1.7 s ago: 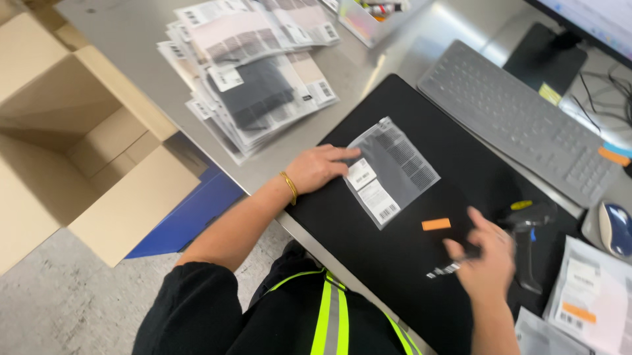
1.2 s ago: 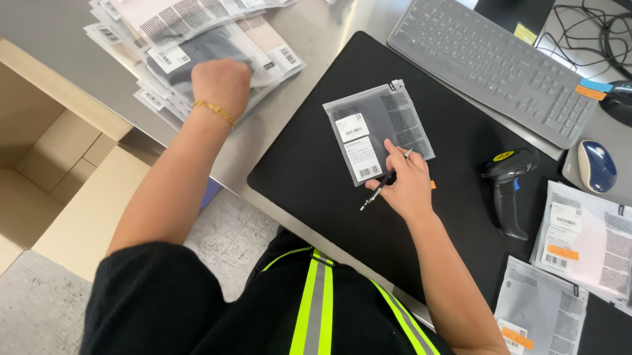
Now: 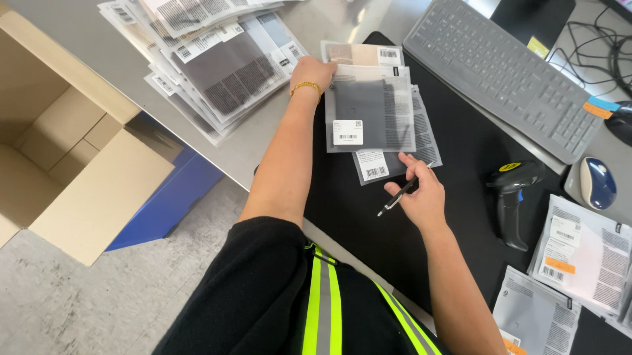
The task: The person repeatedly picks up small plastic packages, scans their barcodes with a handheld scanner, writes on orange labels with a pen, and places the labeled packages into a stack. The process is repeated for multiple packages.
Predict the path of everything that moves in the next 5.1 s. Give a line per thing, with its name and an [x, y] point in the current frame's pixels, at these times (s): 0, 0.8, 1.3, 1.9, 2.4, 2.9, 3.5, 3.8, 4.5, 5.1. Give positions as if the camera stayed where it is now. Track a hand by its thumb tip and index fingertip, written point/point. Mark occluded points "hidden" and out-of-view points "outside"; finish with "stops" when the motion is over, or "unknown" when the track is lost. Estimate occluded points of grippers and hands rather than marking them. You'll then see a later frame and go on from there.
black pen: [403, 193] [508, 211] [505, 202] [487, 252] [476, 215] [503, 245] [474, 228] [468, 225] [475, 222] [482, 222]
black handheld barcode scanner: [511, 197] [521, 190] [518, 183] [447, 221] [471, 184] [530, 194] stops
dark plastic package with long white label: [397, 143] [431, 132] stops
gray plastic package with small white label: [369, 108] [339, 90] stops
beige plastic package: [361, 56] outside [358, 100] [374, 140] [375, 141] [382, 133] stops
left hand: [334, 66]/[325, 76] outside [371, 68]/[375, 63] [349, 118]/[376, 99] [340, 166]/[370, 135] [411, 231]/[431, 209] [411, 234]/[432, 210] [411, 231]/[430, 209] [412, 230]/[433, 208] [413, 230]/[438, 207]
right hand: [386, 187]/[411, 182] [495, 202]/[520, 209] [489, 194]/[521, 198] [451, 238]/[455, 225] [453, 205]/[482, 206] [502, 217]/[479, 201] [436, 204]/[443, 211] [432, 203]/[438, 212] [438, 202]/[443, 210] [444, 200]/[450, 209]

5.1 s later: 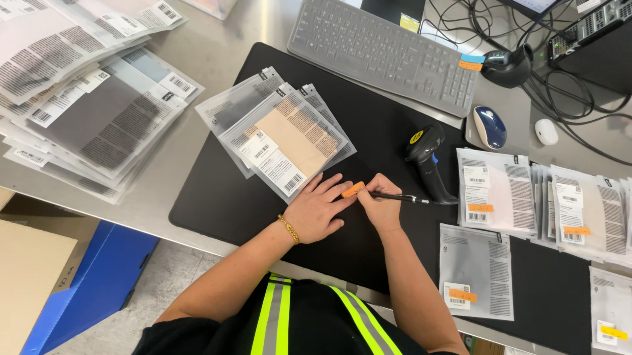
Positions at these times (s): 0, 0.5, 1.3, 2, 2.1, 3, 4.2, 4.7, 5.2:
black pen: [397, 197] [398, 196] [389, 215] [402, 192] [402, 183] [354, 146] hidden [408, 174] [352, 204]
black handheld barcode scanner: [428, 160] [428, 160] [428, 160] [428, 160] [428, 160] [428, 160] [428, 160] [413, 155] [318, 196]
gray plastic package with small white label: [235, 110] [235, 110] [235, 110] [235, 110] [235, 110] [235, 110] [250, 118] [240, 111] [248, 106]
beige plastic package: [283, 142] [283, 142] [283, 142] [283, 142] [283, 142] [271, 148] outside stops
orange sticky label: [353, 189] [353, 189] [359, 190] [367, 175] [364, 170] outside stops
left hand: [340, 224]/[355, 196] [340, 225]/[355, 198] [341, 226]/[356, 198] [340, 224]/[353, 199] [334, 220]/[348, 195] [261, 205]/[245, 186] [268, 180]/[267, 157] [257, 175]/[257, 158] [280, 222]/[284, 217]
right hand: [361, 187]/[368, 194] [365, 185]/[372, 193] [378, 186]/[371, 184] [372, 172]/[389, 171] [371, 171]/[388, 168] [314, 134]/[332, 124] outside [397, 171]/[420, 164] [323, 200]/[333, 197]

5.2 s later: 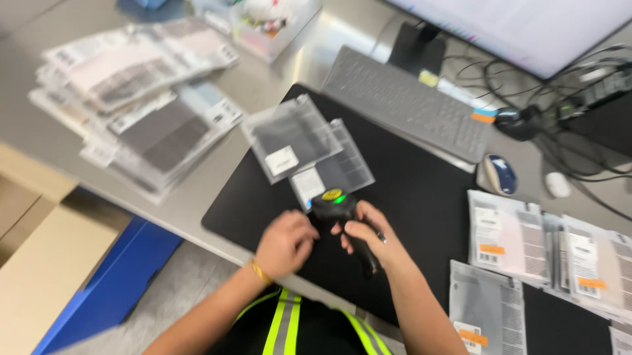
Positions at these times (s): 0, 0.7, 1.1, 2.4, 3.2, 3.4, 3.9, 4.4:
black pen: [375, 230] [399, 316] [426, 269] [411, 236] [415, 234] [416, 234] [424, 234] [413, 243]
black handheld barcode scanner: [346, 219] [441, 198] stops
left hand: [309, 241]/[314, 237] [356, 259]/[368, 232] stops
right hand: [350, 223]/[359, 222] [377, 304]/[386, 311] [413, 237]/[377, 235] [376, 224]/[381, 229] [382, 220]/[388, 227] [383, 221]/[389, 227] [396, 216]/[399, 221] [404, 215]/[393, 217]

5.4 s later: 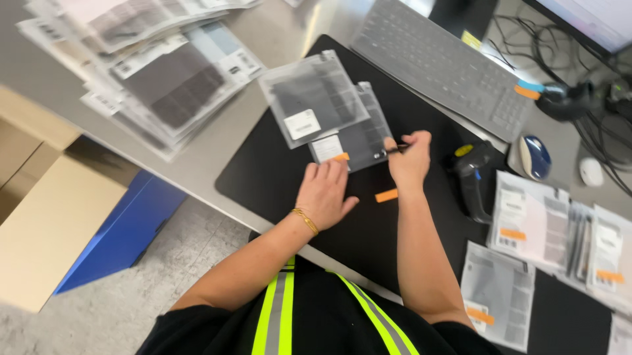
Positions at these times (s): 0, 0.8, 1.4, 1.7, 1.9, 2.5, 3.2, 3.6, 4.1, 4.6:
black pen: [397, 149] outside [452, 198] [444, 180] [417, 177] [461, 191] [437, 212] [434, 213] [434, 211] [440, 212]
black handheld barcode scanner: [474, 177] [474, 177] [474, 177] [431, 161] [388, 165] [478, 172] [481, 176] stops
dark plastic package with long white label: [354, 133] outside outside stops
gray plastic package with small white label: [313, 98] [326, 106] [374, 116] [380, 118] stops
orange sticky label: [339, 158] [618, 276] stops
left hand: [354, 201]/[339, 162] [349, 177]/[337, 141] [377, 196]/[372, 164] [378, 229]/[389, 199] [378, 232]/[388, 199] [375, 231]/[391, 203] [377, 227]/[395, 199] stops
right hand: [385, 137]/[409, 135] outside [444, 191]/[477, 188] [425, 165]/[441, 168] [393, 167]/[402, 171] [459, 180]/[493, 177] [405, 192]/[410, 196] [400, 196]/[405, 202] [402, 195]/[406, 201] [406, 197]/[411, 202]

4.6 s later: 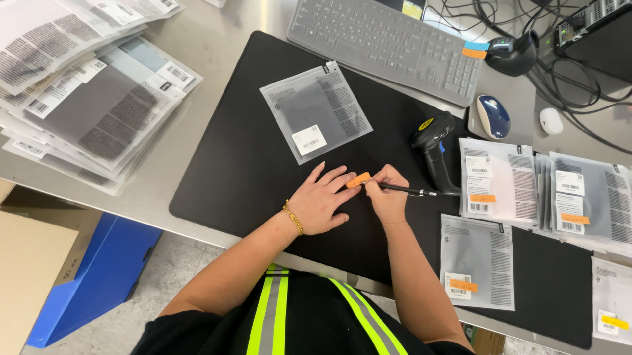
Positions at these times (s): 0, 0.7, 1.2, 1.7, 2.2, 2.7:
black pen: [403, 189] [402, 187] [401, 190] [401, 189] [404, 190] [391, 196]

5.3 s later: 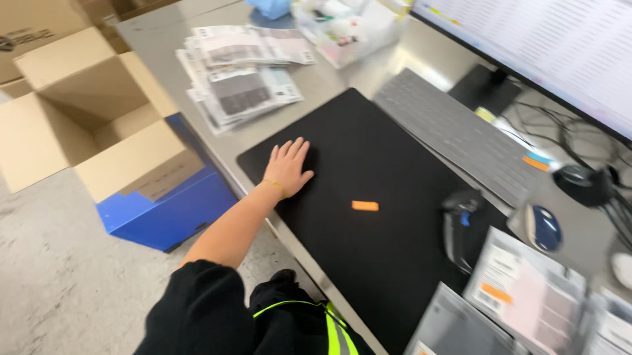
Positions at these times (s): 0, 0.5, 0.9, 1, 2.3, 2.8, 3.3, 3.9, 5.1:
black pen: hidden [415, 233] [363, 239] [383, 236] [420, 221] [385, 219] [381, 214] stops
black handheld barcode scanner: [460, 225] [460, 225] [460, 225] [460, 225] [432, 195] [450, 216] stops
pink plastic package: [286, 45] [250, 16] [275, 59] [286, 78] [337, 135] stops
left hand: [310, 171]/[304, 139] [266, 61]/[264, 51] [308, 69]/[310, 62] [295, 103]/[302, 91] [304, 183]/[318, 173] [319, 209]/[343, 197] [333, 211]/[350, 204] [341, 211]/[352, 212] [339, 210]/[350, 212]

